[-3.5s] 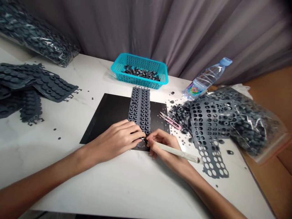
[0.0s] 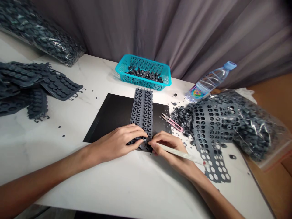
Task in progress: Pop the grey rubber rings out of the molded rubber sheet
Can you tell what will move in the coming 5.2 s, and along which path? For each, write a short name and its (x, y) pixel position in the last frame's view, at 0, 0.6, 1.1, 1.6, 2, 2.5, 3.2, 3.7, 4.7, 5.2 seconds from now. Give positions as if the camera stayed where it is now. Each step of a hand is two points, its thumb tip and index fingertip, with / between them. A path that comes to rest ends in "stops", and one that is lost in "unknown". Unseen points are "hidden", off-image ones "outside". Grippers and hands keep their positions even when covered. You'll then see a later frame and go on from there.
white craft knife: (177, 153) (176, 154) (176, 154) (175, 158) (180, 150) (180, 145) (185, 147) (183, 147) (180, 153) (180, 153)
small grey rubber ring: hidden hidden hidden (147, 138) (137, 121) (143, 132) (133, 95) hidden hidden hidden
left hand: (142, 141)/(149, 140) (144, 141)/(148, 139) (142, 142)/(147, 141) (145, 134)/(146, 137) (136, 117)/(138, 119) (143, 126)/(147, 131) (135, 93)/(135, 96) (148, 100)/(149, 98) (151, 139)/(153, 138) (153, 139)/(154, 138)
right hand: (153, 144)/(153, 150) (152, 142)/(153, 145) (153, 145)/(154, 147) (153, 146)/(155, 149) (155, 139)/(158, 141) (158, 134)/(161, 137) (165, 133)/(165, 137) (162, 139)/(162, 140) (159, 143)/(160, 143) (159, 144)/(160, 144)

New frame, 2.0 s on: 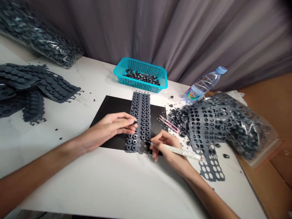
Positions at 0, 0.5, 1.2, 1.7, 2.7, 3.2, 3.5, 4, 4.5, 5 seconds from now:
grey molded rubber sheet with rings: (139, 122) (139, 122) (139, 122) (139, 122) (141, 122) (142, 123) (143, 123) (142, 123) (143, 124) (145, 124)
white craft knife: (176, 150) (177, 146) (181, 148) (180, 148) (176, 153) (176, 153) (178, 152) (178, 151) (176, 157) (186, 146)
small grey rubber ring: (135, 123) (141, 134) (132, 97) hidden hidden hidden hidden hidden hidden hidden
small grey rubber ring: hidden hidden hidden hidden hidden hidden hidden (151, 140) (148, 120) (147, 132)
left hand: (134, 119)/(136, 121) (141, 128)/(145, 133) (134, 95)/(134, 98) (145, 102)/(147, 100) (149, 140)/(151, 139) (151, 140)/(152, 140) (149, 141)/(153, 139) (149, 140)/(152, 139) (147, 120)/(147, 120) (146, 128)/(148, 130)
right hand: (152, 140)/(155, 143) (155, 135)/(158, 138) (162, 134)/(162, 138) (159, 140)/(160, 141) (156, 144)/(157, 144) (157, 145)/(158, 146) (157, 144)/(158, 144) (156, 143)/(158, 144) (155, 145)/(158, 148) (163, 132)/(164, 135)

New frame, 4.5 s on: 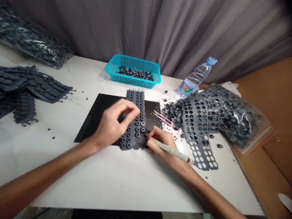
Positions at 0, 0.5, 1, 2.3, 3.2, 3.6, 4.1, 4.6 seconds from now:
white craft knife: (168, 149) (177, 137) (175, 138) (175, 138) (175, 137) (175, 135) (172, 141) (169, 142)
small grey rubber ring: (138, 114) (139, 126) (142, 131) (143, 132) (138, 113) hidden hidden hidden
left hand: (136, 114)/(137, 114) (137, 122)/(140, 125) (141, 125)/(144, 130) (146, 138)/(146, 132) (139, 113)/(140, 114) (122, 66)/(124, 65) (141, 133)/(144, 130) (140, 136)/(142, 134)
right hand: (148, 139)/(151, 141) (155, 125)/(157, 128) (155, 132)/(155, 132) (156, 134)/(155, 132) (156, 134)/(154, 132) (155, 131)/(155, 130) (152, 138)/(152, 137) (150, 139)/(148, 138)

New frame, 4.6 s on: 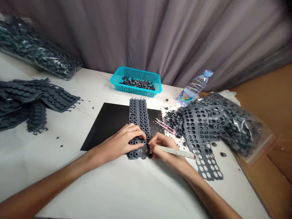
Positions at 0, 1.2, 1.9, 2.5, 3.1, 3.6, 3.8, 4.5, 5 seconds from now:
left hand: (144, 144)/(146, 142) (145, 145)/(146, 144) (145, 144)/(148, 144) (145, 146)/(148, 145) (144, 138)/(144, 141) (145, 146)/(146, 143) (144, 145)/(145, 146) (144, 145)/(145, 145) (144, 148)/(144, 148)

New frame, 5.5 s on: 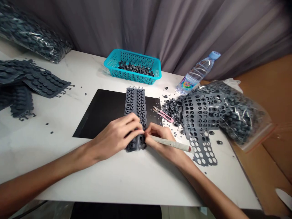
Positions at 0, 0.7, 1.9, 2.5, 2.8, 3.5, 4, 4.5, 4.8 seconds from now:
white craft knife: (168, 142) (180, 135) (148, 141) stops
pink thread snips: (164, 115) (164, 115) (162, 115) (172, 110) (162, 124) (155, 128) stops
small grey rubber ring: (143, 133) (139, 131) (144, 131) (143, 129) (141, 123) (139, 124) stops
left hand: (140, 127)/(141, 131) (140, 124)/(145, 129) (143, 131)/(148, 129) (144, 131)/(148, 128) (141, 126)/(147, 121) stops
right hand: (147, 137)/(148, 139) (154, 122)/(155, 126) (161, 118)/(159, 109) (175, 110)/(170, 111) (159, 128)/(155, 114) (158, 132)/(153, 119) (158, 133)/(154, 119) stops

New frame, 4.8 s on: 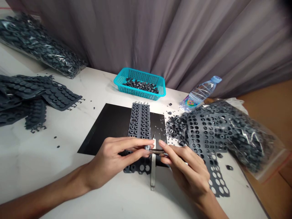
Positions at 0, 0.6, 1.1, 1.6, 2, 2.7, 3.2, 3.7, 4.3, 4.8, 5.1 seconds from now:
white craft knife: (153, 162) (153, 162) (153, 162) (153, 162) (153, 162) (153, 162) (153, 162) (167, 164) (194, 164) (178, 184) (177, 183)
pink thread snips: (163, 152) (164, 153) (160, 154) (179, 136) (192, 132) (180, 127) (180, 134) stops
left hand: (145, 152)/(153, 143) (144, 151)/(151, 144) (149, 152)/(140, 141) (147, 147)/(144, 149) (144, 147)/(145, 150) (144, 150)/(146, 149) (146, 151)/(148, 148) (146, 148)/(148, 145) (145, 146)/(148, 143) stops
right hand: (166, 156)/(164, 144) (167, 157)/(165, 143) (152, 151)/(152, 156) (173, 133)/(173, 138) (187, 130)/(187, 133) (181, 130)/(182, 126) (162, 141)/(163, 132) (166, 152)/(157, 135) (172, 138)/(175, 145) (156, 174)/(159, 174) (157, 173)/(159, 173)

